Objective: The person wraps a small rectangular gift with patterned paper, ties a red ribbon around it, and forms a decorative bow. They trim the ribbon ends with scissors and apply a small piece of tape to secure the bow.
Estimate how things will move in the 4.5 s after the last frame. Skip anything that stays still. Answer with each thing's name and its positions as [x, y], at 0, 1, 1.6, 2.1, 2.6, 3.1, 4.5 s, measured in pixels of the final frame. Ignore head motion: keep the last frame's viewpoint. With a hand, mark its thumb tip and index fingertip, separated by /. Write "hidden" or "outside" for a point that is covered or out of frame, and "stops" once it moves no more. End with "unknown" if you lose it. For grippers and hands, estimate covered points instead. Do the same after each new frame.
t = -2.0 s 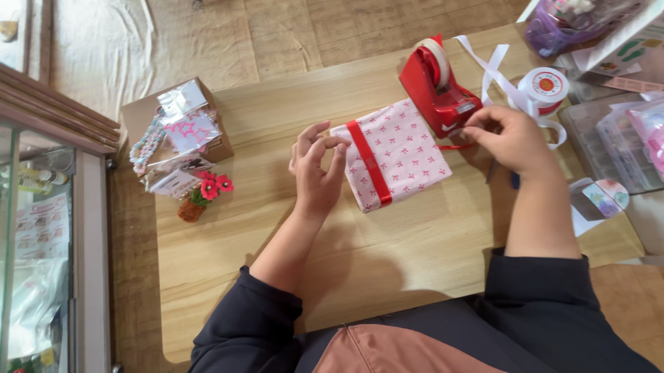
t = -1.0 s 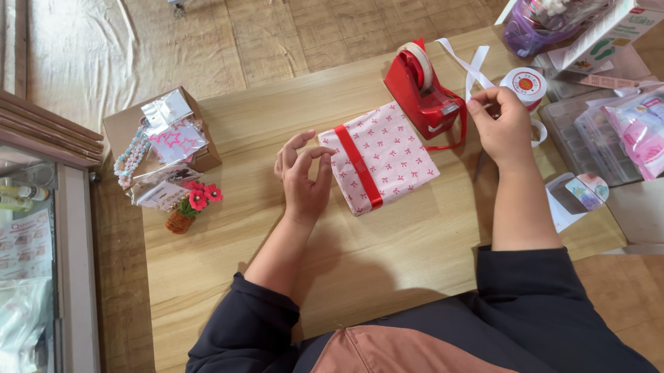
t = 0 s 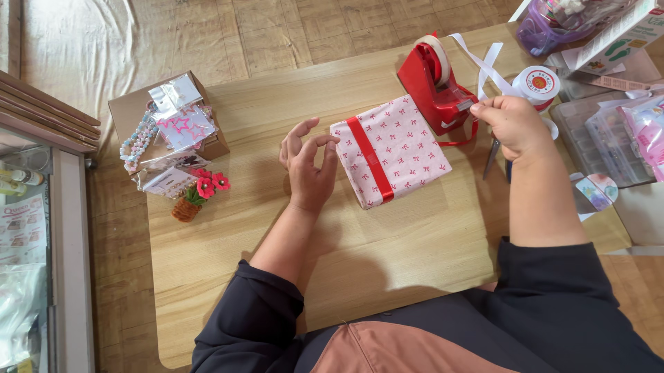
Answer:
small piece of clear tape: [468, 107] [388, 159] [379, 159] [372, 156] [371, 161] [370, 162] hidden
left hand: [333, 146]/[336, 143] [370, 169]/[370, 162] [370, 171]/[362, 169] [366, 160]/[358, 159] [368, 166]/[358, 168] [369, 166]/[359, 169] [367, 167]/[331, 141]
right hand: [475, 108]/[474, 112] [408, 157]/[401, 160] [395, 140]/[389, 133] [378, 155]/[383, 157] [378, 160]/[388, 163] [377, 162]/[387, 164] [377, 195]/[374, 161]

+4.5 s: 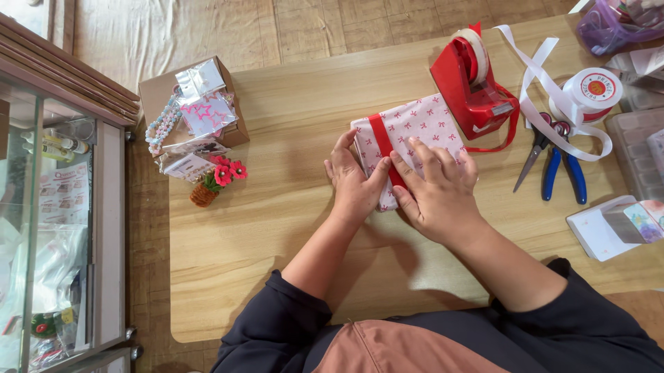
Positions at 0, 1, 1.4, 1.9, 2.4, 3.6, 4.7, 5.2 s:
pink patterned wrapped gift: [410, 148] [353, 169] [362, 162] [367, 164] stops
length of red satin ribbon: [516, 112] [516, 112] [516, 112] [511, 109] [427, 169] [404, 123] [378, 113] [374, 110]
left hand: [388, 160]/[351, 131] [280, 180]/[242, 158] [314, 190]/[298, 156] [293, 173]/[291, 152] [376, 187]/[381, 151] [385, 142]/[380, 150] [382, 114]/[391, 111] [380, 103]/[401, 94]
right hand: [395, 191]/[395, 155] [424, 173]/[439, 134] [416, 174]/[424, 140] [492, 147]/[496, 130] [437, 187]/[441, 177] [428, 108]/[430, 101] [380, 104]/[375, 85] [381, 106]/[385, 95]

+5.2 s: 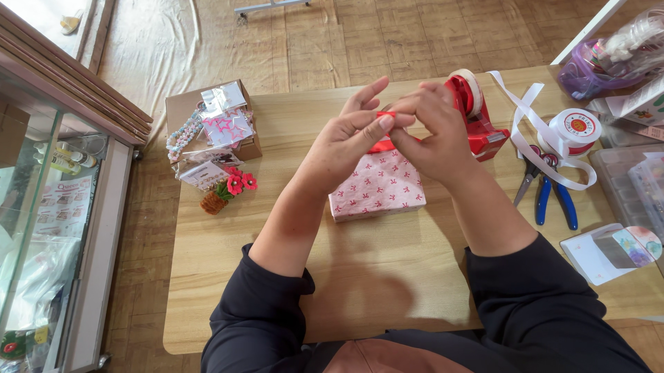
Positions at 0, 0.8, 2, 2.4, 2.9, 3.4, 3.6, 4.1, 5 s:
length of red satin ribbon: [385, 126] [377, 131] [425, 115] [392, 149] [370, 152] [371, 146] [365, 140] [367, 147] [400, 158]
left hand: [389, 123]/[407, 118] [367, 108]/[377, 112] [392, 141]/[404, 148] [362, 113]/[387, 122] [371, 113]/[395, 109] [371, 117]/[376, 100] [364, 117]/[360, 85] [357, 129]/[351, 92] [383, 187]/[368, 175]
right hand: [388, 128]/[393, 118] [383, 128]/[385, 115] [408, 98]/[411, 98] [459, 77]/[454, 66] [373, 134]/[370, 122] [371, 143]/[370, 129] [370, 148]/[371, 137] [380, 156]/[371, 138] [404, 125]/[394, 122]

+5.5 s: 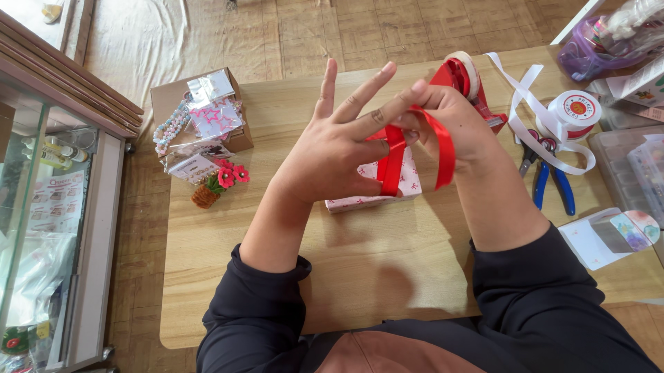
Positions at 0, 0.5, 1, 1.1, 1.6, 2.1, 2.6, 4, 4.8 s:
length of red satin ribbon: [399, 145] [387, 143] [368, 143] [368, 143] [366, 128] [362, 120] [370, 122] [378, 132] [388, 131]
left hand: [385, 182]/[379, 164] [382, 176]/[398, 144] [379, 165]/[392, 115] [381, 163]/[393, 116] [374, 153]/[376, 97] [376, 138]/[369, 90] [380, 122]/[387, 89] [400, 150]/[390, 98] [402, 156]/[392, 130]
right hand: [402, 112]/[396, 108] [390, 106]/[387, 113] [384, 130]/[371, 123] [380, 135]/[374, 128] [390, 140]/[382, 122] [395, 143]/[395, 131] [352, 183]/[360, 138] [413, 129]/[403, 137] [387, 128]/[392, 117]

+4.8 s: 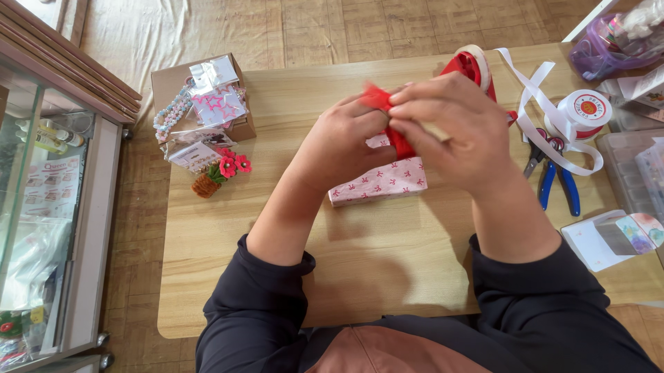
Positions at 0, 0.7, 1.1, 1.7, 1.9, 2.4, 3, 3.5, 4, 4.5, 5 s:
length of red satin ribbon: [392, 122] [391, 125] [400, 150] [394, 124] [388, 125] [386, 124] [382, 119] [368, 136] [349, 146] [348, 153] [346, 159]
left hand: [404, 149]/[396, 122] [399, 149]/[403, 110] [400, 173]/[395, 148] [404, 147]/[371, 131] [410, 154]/[371, 129] [409, 152]/[392, 109] [410, 144]/[382, 116] [391, 165]/[384, 105] [359, 172]/[347, 129] stops
right hand: [392, 120]/[398, 108] [400, 125]/[398, 113] [419, 166]/[410, 145] [421, 120]/[437, 91] [410, 124]/[419, 95] [411, 122]/[425, 101] [387, 109]/[359, 101] [375, 152]/[354, 148] [369, 130]/[380, 127] [395, 150]/[383, 132] [387, 150]/[381, 148]

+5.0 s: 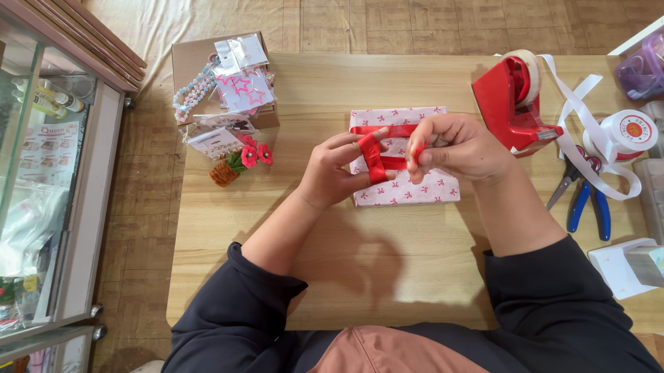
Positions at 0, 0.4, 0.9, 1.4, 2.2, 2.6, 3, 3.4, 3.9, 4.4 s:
length of red satin ribbon: [379, 161] [382, 163] [393, 174] [396, 191] [397, 198] [396, 200] [390, 173] [379, 166] [378, 169] [381, 173]
left hand: [389, 178]/[385, 134] [390, 184]/[389, 139] [382, 198]/[381, 180] [389, 217]/[384, 195] [386, 223]/[382, 200] [387, 226]/[388, 202] [386, 202]/[392, 176] [381, 184]/[376, 165] [381, 184]/[371, 172] [376, 186]/[372, 175]
right hand: [424, 156]/[418, 153] [428, 143]/[420, 145] [410, 156]/[403, 153] [416, 176]/[410, 174] [421, 186]/[418, 177] [413, 193]/[409, 184] [406, 156]/[405, 150] [383, 173]/[382, 155] [381, 170]/[385, 160] [389, 171]/[393, 164]

